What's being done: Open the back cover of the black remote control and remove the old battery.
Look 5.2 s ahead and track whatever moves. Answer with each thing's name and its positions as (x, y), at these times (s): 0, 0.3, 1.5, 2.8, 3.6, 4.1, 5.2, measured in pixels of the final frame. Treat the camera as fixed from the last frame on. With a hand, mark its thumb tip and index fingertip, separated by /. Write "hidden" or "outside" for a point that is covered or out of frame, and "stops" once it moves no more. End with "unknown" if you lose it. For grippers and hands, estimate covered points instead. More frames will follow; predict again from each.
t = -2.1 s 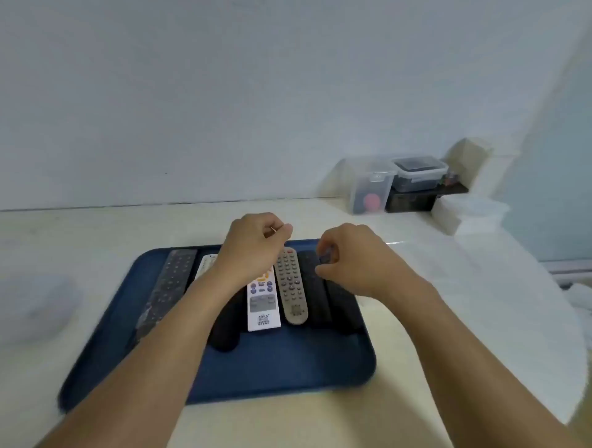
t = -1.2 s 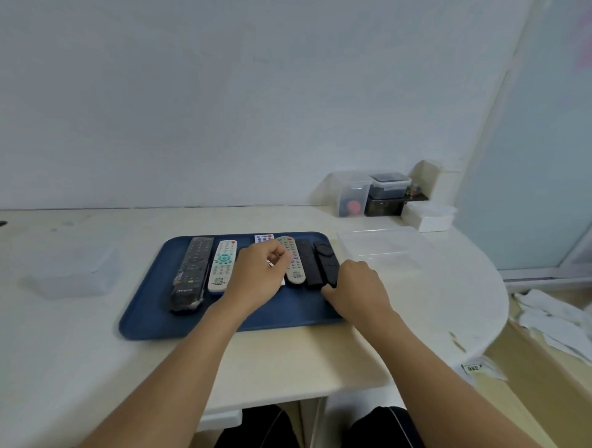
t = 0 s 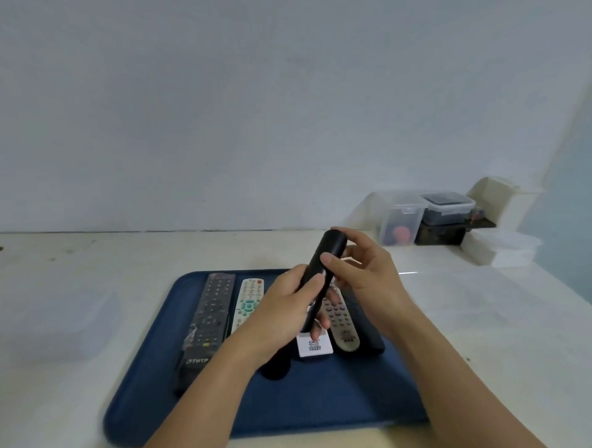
slim black remote control: (320, 277) (323, 275) (313, 264) (320, 306) (392, 300) (394, 302) (404, 309)
black back cover: (327, 259) (326, 257) (333, 245) (342, 374) stops
clear hinged plastic box: (458, 297) (458, 297) (458, 297) (458, 297) (458, 297) (461, 304) (454, 282)
red and black battery: hidden hidden hidden (337, 271) (399, 268) (400, 269) (406, 277)
red and black battery: hidden hidden (323, 242) (331, 266) (392, 265) (392, 266) (398, 275)
left hand: (320, 273)/(332, 280) (324, 279)/(336, 279) (325, 261)/(330, 269) (332, 274)/(335, 292) (416, 285)/(407, 280) (433, 303)/(407, 283) (433, 314)/(415, 295)
right hand: (324, 257)/(329, 233) (321, 267)/(333, 237) (351, 239)/(351, 235) (362, 389)/(371, 372) (434, 318)/(431, 288) (444, 312)/(435, 277) (475, 237)/(499, 215)

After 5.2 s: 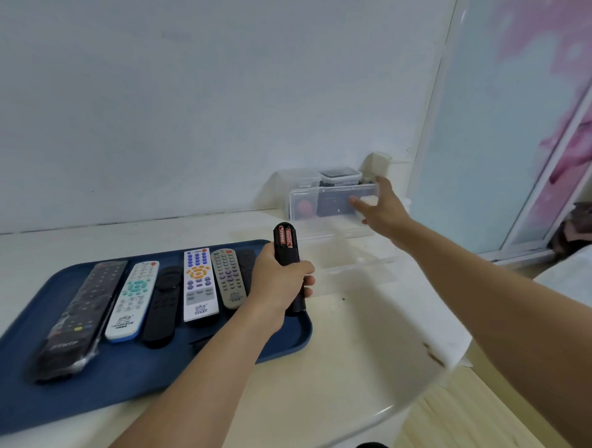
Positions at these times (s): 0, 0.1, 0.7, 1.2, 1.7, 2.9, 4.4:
slim black remote control: (290, 266) (289, 266) (264, 255) (186, 269) (194, 255) (197, 251) (194, 269)
red and black battery: (289, 237) (289, 237) (267, 218) (236, 226) (204, 234) hidden (209, 233)
red and black battery: (282, 236) (283, 236) (261, 215) (231, 224) (200, 233) hidden hidden
left hand: (312, 265)/(299, 252) (310, 266)/(298, 253) (265, 226)/(275, 233) (194, 232)/(207, 244) (206, 242)/(215, 248) (208, 234)/(213, 254) (194, 228)/(218, 238)
right hand: (350, 198)/(369, 179) (343, 207)/(371, 182) (302, 209)/(300, 204) (192, 220)/(194, 208) (206, 221)/(208, 209) (211, 215)/(206, 208) (212, 209)/(215, 235)

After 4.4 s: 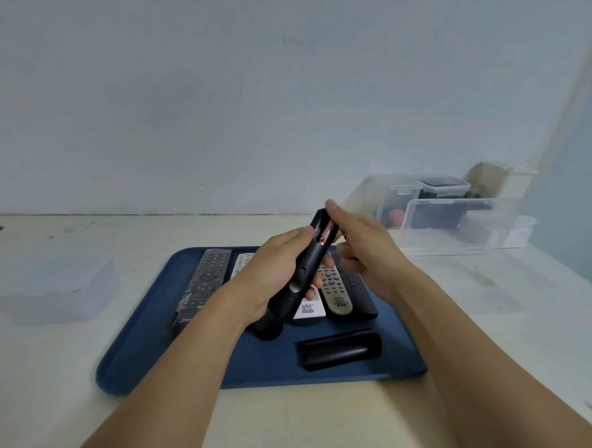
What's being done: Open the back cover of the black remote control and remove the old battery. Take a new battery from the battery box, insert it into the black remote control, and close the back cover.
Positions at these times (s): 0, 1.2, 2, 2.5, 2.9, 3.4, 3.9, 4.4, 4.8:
slim black remote control: (304, 266) (286, 215) (293, 217) (289, 223) (308, 230) (380, 239) (392, 243) (232, 233) outside
red and black battery: (327, 232) hidden (328, 239) (326, 245) (403, 260) (492, 279) (512, 305) (512, 305) hidden
left hand: (311, 225)/(330, 238) (286, 220)/(294, 197) (291, 225)/(303, 203) (288, 230)/(297, 204) (304, 233)/(316, 215) (399, 252)/(403, 241) (414, 253)/(417, 244) (257, 221)/(252, 230) (12, 241)/outside
right hand: (327, 207)/(327, 234) (296, 243)/(294, 241) (296, 234)/(296, 227) (309, 236)/(300, 231) (362, 227)/(344, 214) (484, 269)/(467, 269) (483, 263)/(467, 281) (282, 255)/(266, 254) (150, 283)/(129, 289)

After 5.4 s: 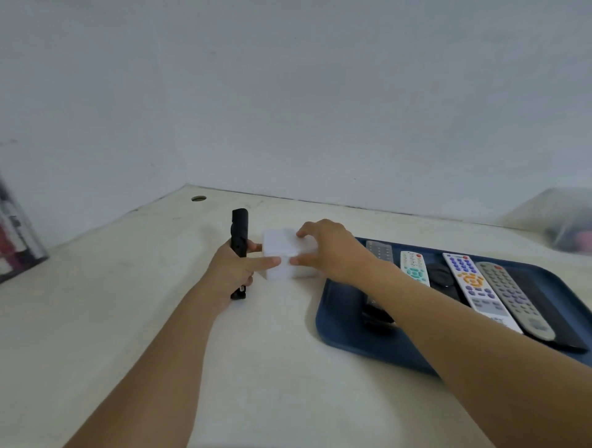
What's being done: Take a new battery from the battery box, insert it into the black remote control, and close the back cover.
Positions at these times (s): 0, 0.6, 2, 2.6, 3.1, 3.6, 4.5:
slim black remote control: (240, 249) (248, 251) (260, 242) (265, 239) stops
small white battery box: (289, 254) (288, 258) (296, 251) (301, 251) (300, 251) (299, 251) (291, 248)
left hand: (278, 260)/(254, 250) (285, 269)/(267, 246) (285, 281)/(280, 214) (287, 281)/(282, 218) (285, 281)/(284, 218) (285, 280)/(282, 221) (285, 281)/(281, 222)
right hand: (290, 257)/(298, 233) (294, 257)/(317, 254) (318, 256)/(308, 249) (324, 259)/(322, 240) (327, 245)/(313, 231) (331, 249)/(327, 252) (305, 239)/(300, 246)

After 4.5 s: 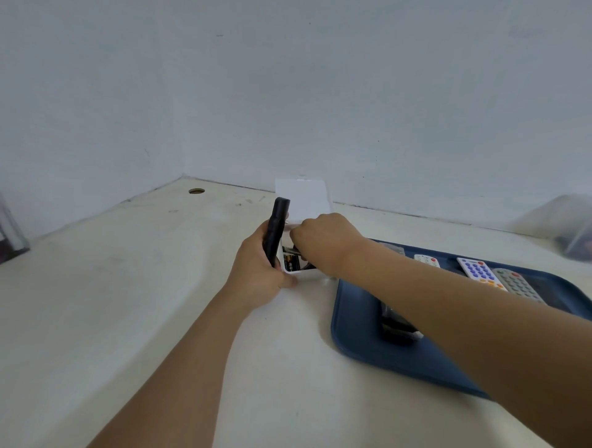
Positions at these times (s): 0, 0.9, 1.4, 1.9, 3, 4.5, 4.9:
slim black remote control: (274, 236) (261, 241) (452, 225) (475, 242) (480, 235) (462, 240) (479, 242)
blue battery: hidden (405, 241) (496, 230) (510, 254) (492, 270) (529, 389) (512, 302)
blue battery: hidden (419, 258) (491, 253) (563, 247) (537, 261) (548, 331) (559, 290)
left hand: (294, 283)/(293, 219) (306, 266)/(279, 237) (449, 207)/(470, 216) (481, 247)/(495, 240) (490, 238)/(498, 249) (465, 245)/(472, 250) (470, 230)/(503, 259)
right hand: (316, 239)/(311, 246) (394, 232)/(400, 237) (504, 231)/(478, 237) (531, 243)/(523, 248) (496, 258)/(489, 248) (538, 390)/(521, 367) (518, 313)/(511, 312)

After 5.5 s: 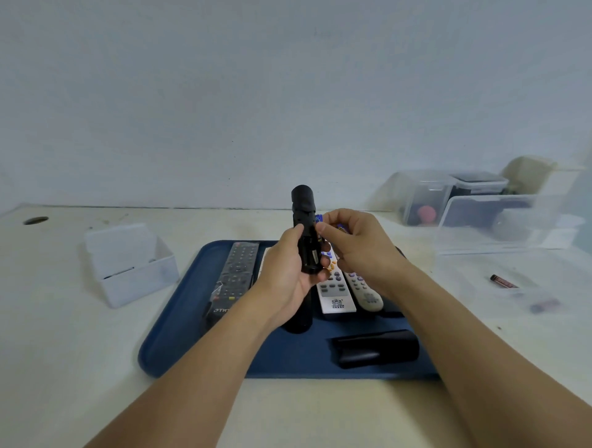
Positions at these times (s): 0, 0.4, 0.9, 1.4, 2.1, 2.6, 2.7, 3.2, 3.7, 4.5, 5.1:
slim black remote control: (306, 228) (302, 227) (301, 225) (280, 210) (295, 215) (290, 216) (288, 215) (286, 217) (302, 216) (327, 229) (313, 225)
black back cover: (376, 348) (376, 348) (376, 348) (376, 348) (376, 348) (376, 348) (376, 348) (376, 348) (376, 348) (375, 350) (373, 325)
blue battery: (319, 224) (310, 237) (302, 250) (283, 241) (298, 248) (298, 239) (298, 238) (296, 241) (307, 238) (326, 257) (315, 249)
blue battery: (341, 229) (345, 228) (334, 240) (339, 228) (331, 224) (309, 241) (308, 242) (306, 244) (316, 240) (334, 258) (323, 250)
left hand: (303, 228)/(326, 231) (296, 224)/(324, 227) (301, 227)/(321, 232) (279, 217)/(294, 215) (298, 225)/(312, 213) (302, 233)/(309, 217) (303, 235)/(308, 217) (299, 239)/(305, 220) (314, 238)/(325, 222) (338, 252)/(346, 241) (326, 245)/(330, 230)
right hand: (322, 226)/(317, 229) (312, 228)/(312, 221) (300, 241)/(305, 241) (333, 208)/(314, 216) (328, 210)/(326, 206) (317, 241)/(311, 234) (316, 241)/(310, 237) (305, 255)/(297, 235) (312, 253)/(320, 234) (393, 346)/(381, 326) (380, 351)/(399, 334)

